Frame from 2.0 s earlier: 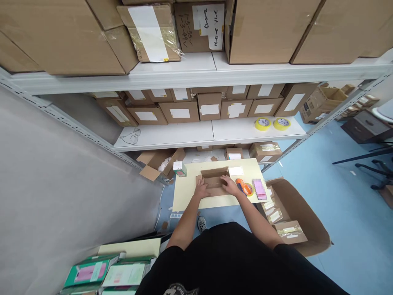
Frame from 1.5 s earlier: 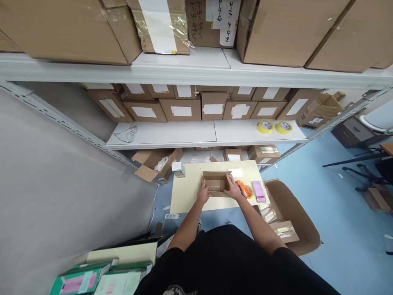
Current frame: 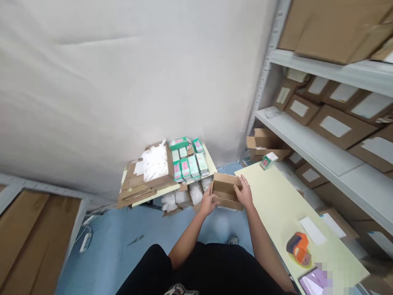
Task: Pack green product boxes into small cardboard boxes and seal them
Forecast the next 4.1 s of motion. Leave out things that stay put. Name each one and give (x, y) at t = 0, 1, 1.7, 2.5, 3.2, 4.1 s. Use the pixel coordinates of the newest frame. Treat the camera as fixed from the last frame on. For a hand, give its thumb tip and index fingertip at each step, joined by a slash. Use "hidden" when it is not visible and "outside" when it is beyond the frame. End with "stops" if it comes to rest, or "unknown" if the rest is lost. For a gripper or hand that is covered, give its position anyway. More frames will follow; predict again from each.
small brown cardboard box: (227, 191) (154, 199) (155, 195) (165, 187) (231, 184) (284, 185)
white packing paper strips: hidden hidden (149, 174) (153, 190) (226, 188) (279, 183)
left hand: (218, 204)/(218, 198) (149, 212)/(149, 208) (150, 209)/(149, 205) (160, 203)/(159, 199) (219, 195)/(221, 191) (264, 188)/(268, 188)
right hand: (236, 186)/(236, 176) (159, 179)/(158, 173) (154, 170)/(154, 170) (165, 189)/(163, 186) (236, 189)/(238, 179) (291, 192)/(300, 187)

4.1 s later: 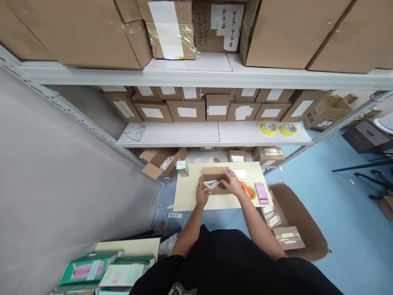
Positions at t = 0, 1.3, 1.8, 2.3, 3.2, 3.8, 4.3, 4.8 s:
small brown cardboard box: (216, 180) (212, 181) (212, 181) (212, 181) (214, 184) (200, 226) outside outside
green product box: (182, 168) (182, 168) (212, 169) (214, 181) (214, 186) (200, 227) outside outside
left hand: (209, 193)/(210, 190) (178, 173)/(177, 165) (199, 176)/(199, 164) unknown
right hand: (223, 180)/(221, 171) (184, 174)/(184, 164) (216, 178)/(217, 165) (225, 182)/(226, 168) (227, 183)/(226, 171) (209, 223)/(201, 209) outside outside

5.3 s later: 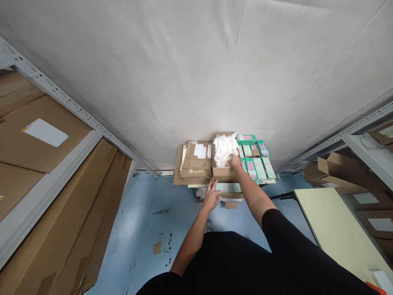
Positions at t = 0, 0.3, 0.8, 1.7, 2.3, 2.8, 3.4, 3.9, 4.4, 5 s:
small brown cardboard box: (228, 187) (228, 187) (230, 186) (279, 190) (374, 230) (382, 227) (361, 222) (363, 224) (368, 225) (361, 225)
green product box: (228, 188) (228, 188) (229, 187) (276, 193) (364, 231) (369, 227) (354, 221) (356, 226) (360, 226) (356, 224)
left hand: (219, 198)/(222, 196) (218, 198)/(222, 197) (220, 197)/(223, 195) (261, 201)/(264, 199) (331, 222)/(335, 223) (338, 217)/(342, 219) (336, 209)/(342, 203) (326, 211)/(341, 213) (350, 215)/(343, 211) (347, 209)/(360, 204)
right hand: (229, 161)/(229, 156) (226, 161)/(228, 158) (235, 155)/(235, 153) (294, 193)/(293, 182) outside outside (378, 250)/outside (360, 239)/(373, 244) (364, 237)/(368, 241) (361, 242)/(369, 249)

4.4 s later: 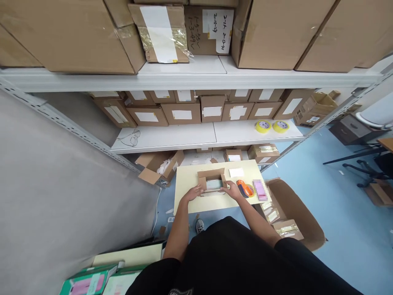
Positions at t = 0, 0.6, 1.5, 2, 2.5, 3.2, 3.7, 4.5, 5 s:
orange and blue tape dispenser: (245, 188) (245, 188) (245, 188) (243, 186) (236, 184) (223, 181) (223, 184) (222, 181) (216, 182)
left hand: (206, 191)/(203, 186) (201, 184)/(197, 172) (207, 189)/(206, 180) (206, 189)/(205, 180) (208, 190)/(207, 181) (211, 184)/(208, 178) (218, 175)/(217, 176) (191, 178)/(192, 178) (194, 184)/(194, 186)
right hand: (221, 189)/(223, 182) (224, 185)/(227, 179) (247, 182)/(250, 177) (239, 189)/(240, 187) unknown

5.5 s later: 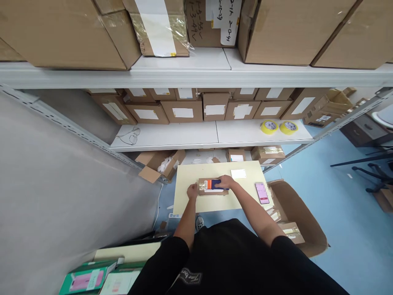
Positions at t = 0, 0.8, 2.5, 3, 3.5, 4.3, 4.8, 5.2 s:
small brown cardboard box: (217, 188) (227, 187) (224, 188) (217, 186) (203, 187) (227, 188) (215, 187) (205, 185)
orange and blue tape dispenser: (216, 184) (254, 185) (237, 187) (237, 192) (205, 185) (256, 192) (227, 180) (208, 180)
right hand: (215, 187)/(218, 184) (250, 187)/(255, 187) (236, 188)/(241, 188) (236, 189)/(241, 192) (204, 186)/(209, 186) (254, 192)/(260, 192) (227, 182)/(232, 183) (207, 181)/(213, 179)

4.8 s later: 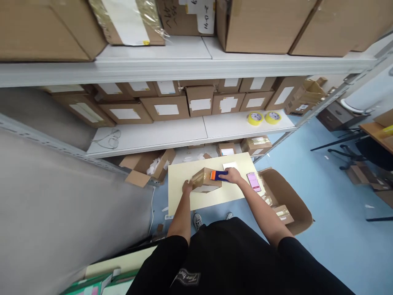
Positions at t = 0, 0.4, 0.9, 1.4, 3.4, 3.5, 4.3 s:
small brown cardboard box: (208, 183) (198, 183) (206, 180) (206, 180) (207, 170) (207, 169) (210, 165)
orange and blue tape dispenser: (219, 175) (201, 178) (231, 175) (224, 187) (237, 180) stops
right hand: (219, 176)/(225, 177) (199, 179)/(206, 175) (230, 177)/(236, 176) (219, 185)/(221, 183) (218, 178)/(216, 177) (223, 175)/(222, 171) (231, 173)/(229, 167)

